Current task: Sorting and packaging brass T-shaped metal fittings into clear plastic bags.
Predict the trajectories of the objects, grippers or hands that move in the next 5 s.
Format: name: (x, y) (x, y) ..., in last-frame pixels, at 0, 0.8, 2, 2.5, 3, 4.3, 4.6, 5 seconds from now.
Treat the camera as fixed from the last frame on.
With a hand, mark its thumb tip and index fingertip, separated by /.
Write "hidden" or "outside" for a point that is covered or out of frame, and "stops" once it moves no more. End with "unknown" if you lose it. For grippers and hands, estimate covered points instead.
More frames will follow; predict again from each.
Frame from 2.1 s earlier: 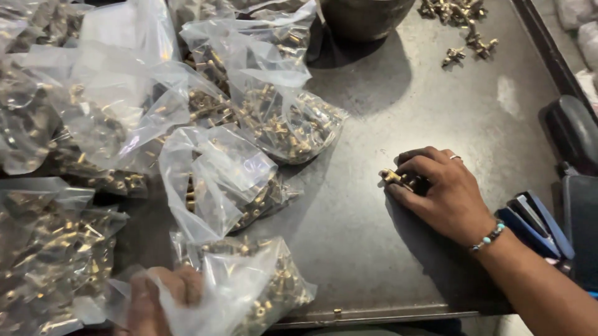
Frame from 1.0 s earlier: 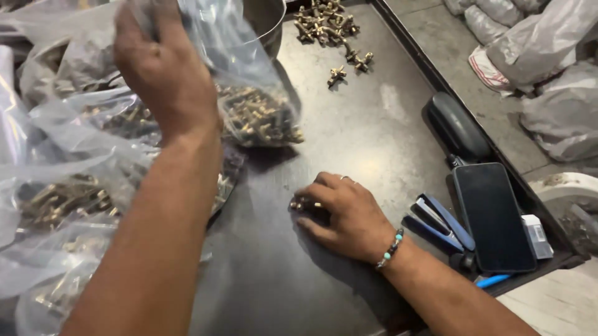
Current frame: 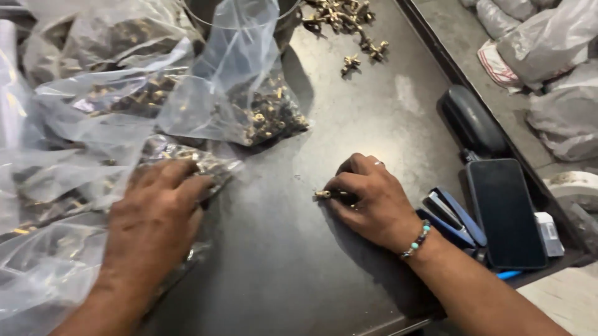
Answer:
large clear bag of brass fittings: (140, 168) (169, 167) stops
handful of brass T-fittings: (335, 195) (324, 186) (389, 162) (402, 177) (419, 170) (387, 240) (359, 241) (366, 234)
pile of brass T-fittings: (338, 16) (338, 16) (338, 16) (362, 33) (389, 53) (379, 166) stops
left hand: (195, 205)/(207, 180) (313, 205)/(311, 196) (405, 104)/(390, 91) unknown
right hand: (332, 202)/(331, 191) (334, 189)/(329, 180) (406, 125)/(386, 154) (390, 174)/(388, 194) (412, 166)/(406, 181) (377, 247)/(365, 219) (358, 252)/(350, 238) (368, 232)/(359, 242)

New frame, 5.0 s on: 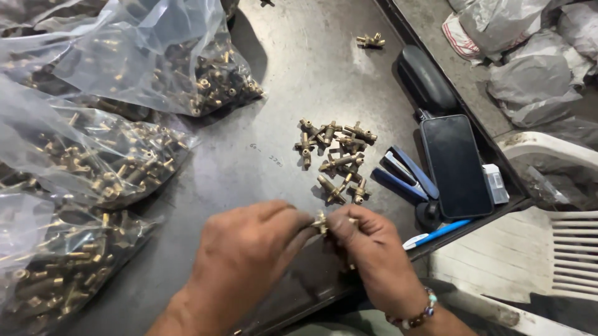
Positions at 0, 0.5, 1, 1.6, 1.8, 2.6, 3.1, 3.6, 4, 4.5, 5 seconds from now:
clear plastic bag of brass fittings: (173, 63) (173, 63) (173, 63) (173, 63) (173, 63) (173, 63) (173, 63) (173, 63) (173, 63) (200, 56) (180, 81)
handful of brass T-fittings: (332, 227) (378, 239) (367, 236) (390, 232) (387, 231) (345, 228) (340, 235) (337, 233) (336, 225) (313, 161) outside
left hand: (309, 235)/(301, 225) (306, 154)/(308, 145) (330, 218)/(322, 213) (332, 214)/(346, 200) (326, 207)/(333, 200) (318, 218)/(307, 216) (311, 251)/(296, 237) (304, 245)/(295, 240) (218, 137)/(192, 99) (193, 110)/(178, 106) (87, 52)/(86, 23)
right hand: (334, 224)/(325, 234) (404, 200)/(339, 188) (360, 220)/(350, 202) (418, 208)/(387, 186) (426, 200)/(380, 179) (341, 219)/(331, 206) (338, 229)/(326, 209) (332, 227)/(326, 220) (344, 199)/(329, 194) (326, 113)/(292, 127) outside

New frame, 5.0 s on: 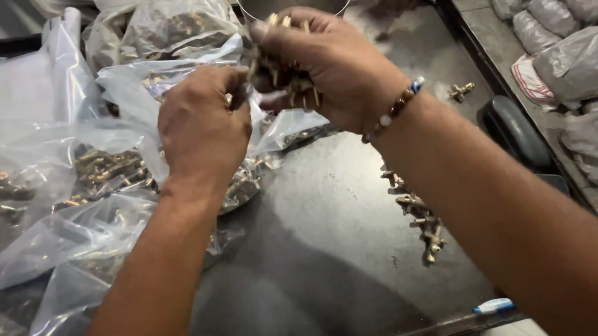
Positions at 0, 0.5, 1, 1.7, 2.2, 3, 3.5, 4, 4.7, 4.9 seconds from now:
clear plastic bag of brass fittings: (285, 121) (283, 112) (302, 133) stops
handful of brass T-fittings: (283, 65) (276, 110) hidden hidden hidden hidden hidden hidden hidden hidden
handful of brass T-fittings: hidden hidden hidden hidden (411, 288) (491, 293) (481, 285) (518, 295) (465, 291) (480, 286)
left hand: (243, 99)/(247, 80) (215, 83)/(236, 54) (384, 161)/(394, 145) (388, 232)/(388, 230) (400, 289)/(396, 273) (426, 243)/(416, 237) (467, 291)/(458, 282) (456, 281)/(459, 273) (418, 283)/(413, 272) (432, 268)/(425, 251)
right hand: (261, 33)/(261, 49) (270, 94)/(281, 69) (469, 79)/(468, 76) (426, 275)/(426, 246) (421, 306)/(413, 285) (513, 266)/(487, 263) (497, 282)/(481, 273) (542, 264)/(520, 271) (448, 287)/(441, 275) (483, 276)/(470, 268)

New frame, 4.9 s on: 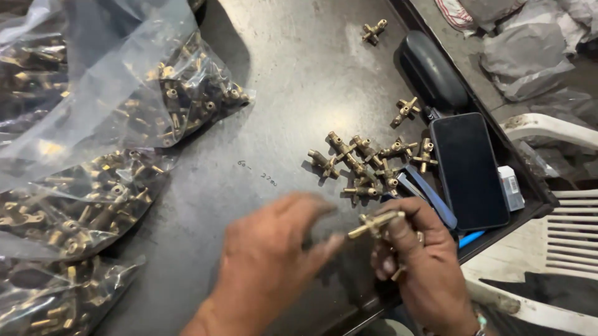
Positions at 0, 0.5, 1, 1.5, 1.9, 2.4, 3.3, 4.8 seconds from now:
clear plastic bag of brass fittings: (157, 93) (157, 93) (157, 93) (157, 93) (157, 93) (157, 93) (165, 70) (6, 107)
handful of brass T-fittings: (388, 235) (399, 239) (409, 250) (404, 260) (431, 246) (383, 247) (289, 50) (82, 59)
left hand: (334, 234)/(325, 216) (321, 162)/(316, 164) (370, 248)/(366, 227) (344, 264)/(347, 247) (359, 201)/(354, 197) (338, 240)/(333, 243) (61, 41)/outside outside
right hand: (390, 225)/(379, 217) (441, 200)/(373, 184) (380, 249)/(378, 233) (375, 261)/(382, 242) (455, 223)/(429, 212) (385, 237)/(372, 216) outside outside

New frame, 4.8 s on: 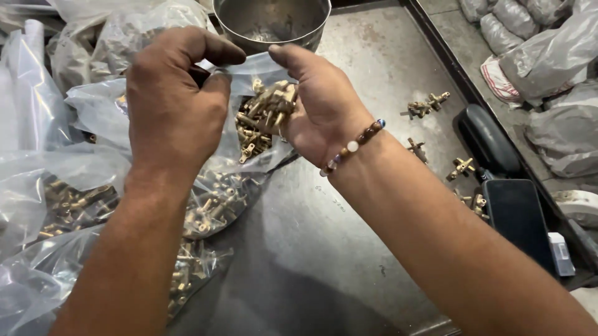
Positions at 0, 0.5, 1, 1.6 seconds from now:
clear plastic bag of brass fittings: (254, 121) (278, 117) (323, 114) (323, 114)
left hand: (223, 71)/(238, 49) (215, 55)/(202, 68) (212, 169)/(214, 159) (292, 297)/(291, 282)
right hand: (276, 46)/(257, 53) (328, 118)/(340, 118) (503, 145)/(520, 123) (386, 259)/(383, 222)

